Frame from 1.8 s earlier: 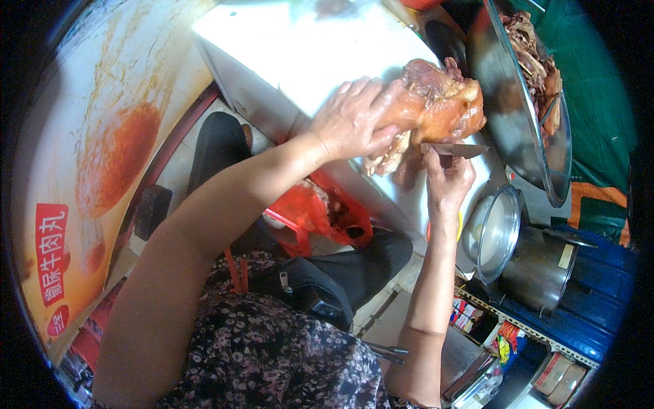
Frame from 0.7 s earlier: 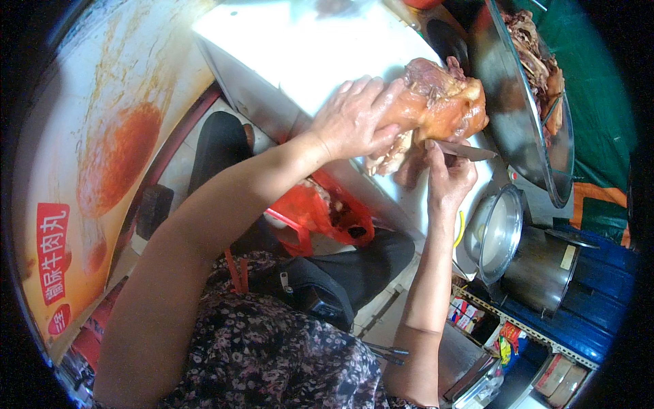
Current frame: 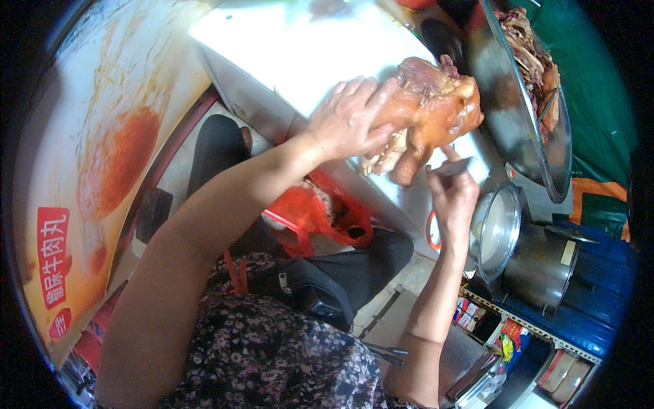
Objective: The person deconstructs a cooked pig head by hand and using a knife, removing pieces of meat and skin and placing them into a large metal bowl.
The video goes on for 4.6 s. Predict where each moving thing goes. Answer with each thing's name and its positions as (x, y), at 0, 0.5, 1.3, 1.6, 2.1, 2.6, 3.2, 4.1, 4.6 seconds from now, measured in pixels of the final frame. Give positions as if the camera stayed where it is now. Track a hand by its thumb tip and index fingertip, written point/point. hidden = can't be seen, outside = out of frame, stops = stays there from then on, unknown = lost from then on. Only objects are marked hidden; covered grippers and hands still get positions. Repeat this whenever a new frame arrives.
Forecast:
small steel knife: (453, 168) (428, 177) (422, 180) (417, 178) (415, 177) (458, 146) (451, 140) (457, 141) (463, 146)
right hand: (432, 180)/(438, 156) (429, 192)/(432, 142) (414, 198)/(426, 149) (410, 190)/(423, 147) (419, 194)/(424, 148) (425, 146)/(436, 140) (424, 143)/(435, 135) (429, 143)/(438, 137) (434, 144)/(442, 138)

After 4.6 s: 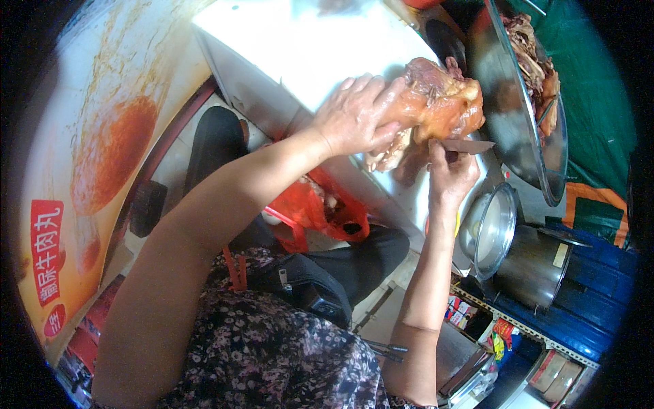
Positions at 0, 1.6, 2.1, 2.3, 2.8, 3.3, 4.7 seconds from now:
small steel knife: (464, 146) (463, 150) (454, 145) (465, 149) (456, 149) (453, 148) (510, 229)
right hand: (435, 143)/(443, 138) (432, 145)/(445, 137) (427, 141)/(436, 138) (436, 144)/(444, 141) (425, 144)/(436, 140) (431, 147)/(440, 142) (493, 213)/(496, 211)

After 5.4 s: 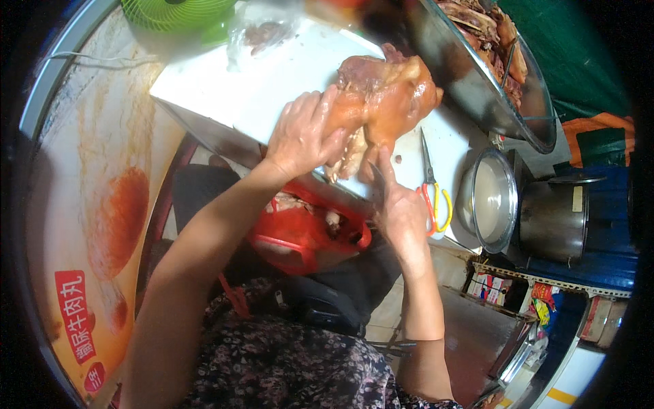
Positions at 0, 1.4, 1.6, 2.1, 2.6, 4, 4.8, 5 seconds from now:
small steel knife: (378, 182) (363, 190) (362, 192) (387, 195) (404, 197) (406, 193) (417, 190) (424, 191)
left hand: (339, 131)/(333, 87) (335, 129)/(329, 86) (335, 127)/(330, 86) (372, 183)/(363, 147) (372, 177)/(363, 155) (364, 172)/(365, 162) (368, 172)/(368, 166) (368, 176)/(367, 164)
right hand: (380, 207)/(389, 150) (374, 215)/(377, 163) (374, 216)/(374, 165) (372, 215)/(380, 179) (377, 205)/(381, 194) (378, 178)/(390, 174) (381, 175)/(393, 172) (387, 176)/(400, 173)

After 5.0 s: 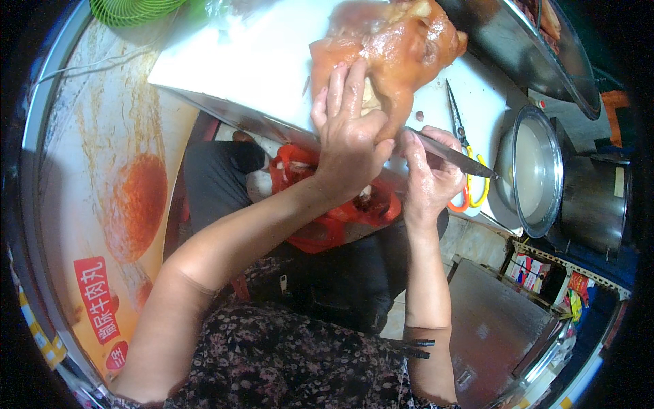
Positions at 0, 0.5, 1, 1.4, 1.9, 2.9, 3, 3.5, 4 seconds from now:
small steel knife: (453, 156) (454, 155) (459, 131) (461, 126) (461, 126) (458, 130) (460, 130) (462, 112) (452, 87)
right hand: (406, 137)/(422, 134) (408, 134)/(421, 133) (410, 115)/(422, 115) (411, 113)/(421, 113) (410, 114)/(421, 112) (410, 116)/(422, 117) (410, 117)/(422, 117) (409, 104)/(422, 104) (404, 98)/(413, 96)

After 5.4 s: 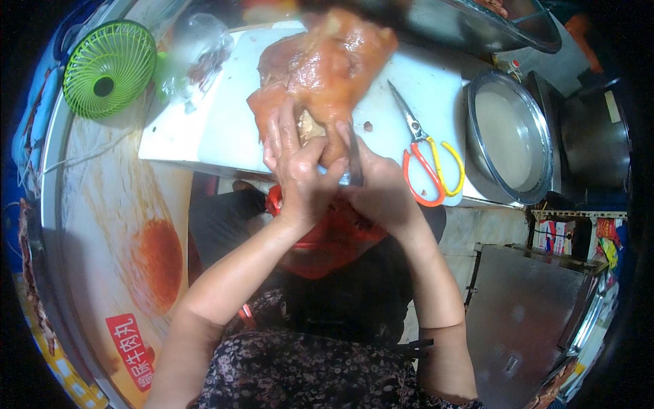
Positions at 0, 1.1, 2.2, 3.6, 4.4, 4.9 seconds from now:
small steel knife: (354, 158) (358, 134) (355, 159) (361, 146) (404, 114) (399, 104)
left hand: (338, 153)/(329, 143) (338, 166)/(327, 152) (338, 163)/(325, 150) (338, 164)/(328, 151) (340, 165)/(327, 154) (341, 166)/(326, 156)
right hand: (343, 182)/(341, 123) (345, 160)/(349, 106) (334, 197)/(343, 134) (337, 179)/(343, 133) (367, 136)/(367, 125) (359, 107)/(360, 112)

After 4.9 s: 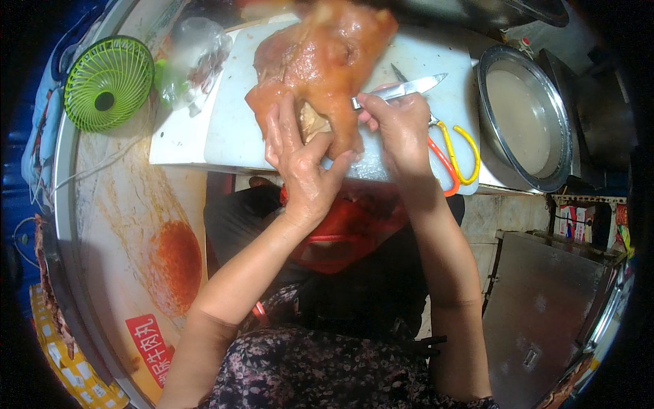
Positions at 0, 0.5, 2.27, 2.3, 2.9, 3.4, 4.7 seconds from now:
small steel knife: (403, 89) (403, 87) (398, 81) (397, 81) (405, 83) (404, 80) (394, 131)
right hand: (360, 95)/(362, 100) (359, 95)/(363, 95) (358, 91)/(360, 95) (358, 90)/(360, 95) (363, 97)/(370, 95) (362, 96)/(368, 96) (364, 162)/(368, 121)

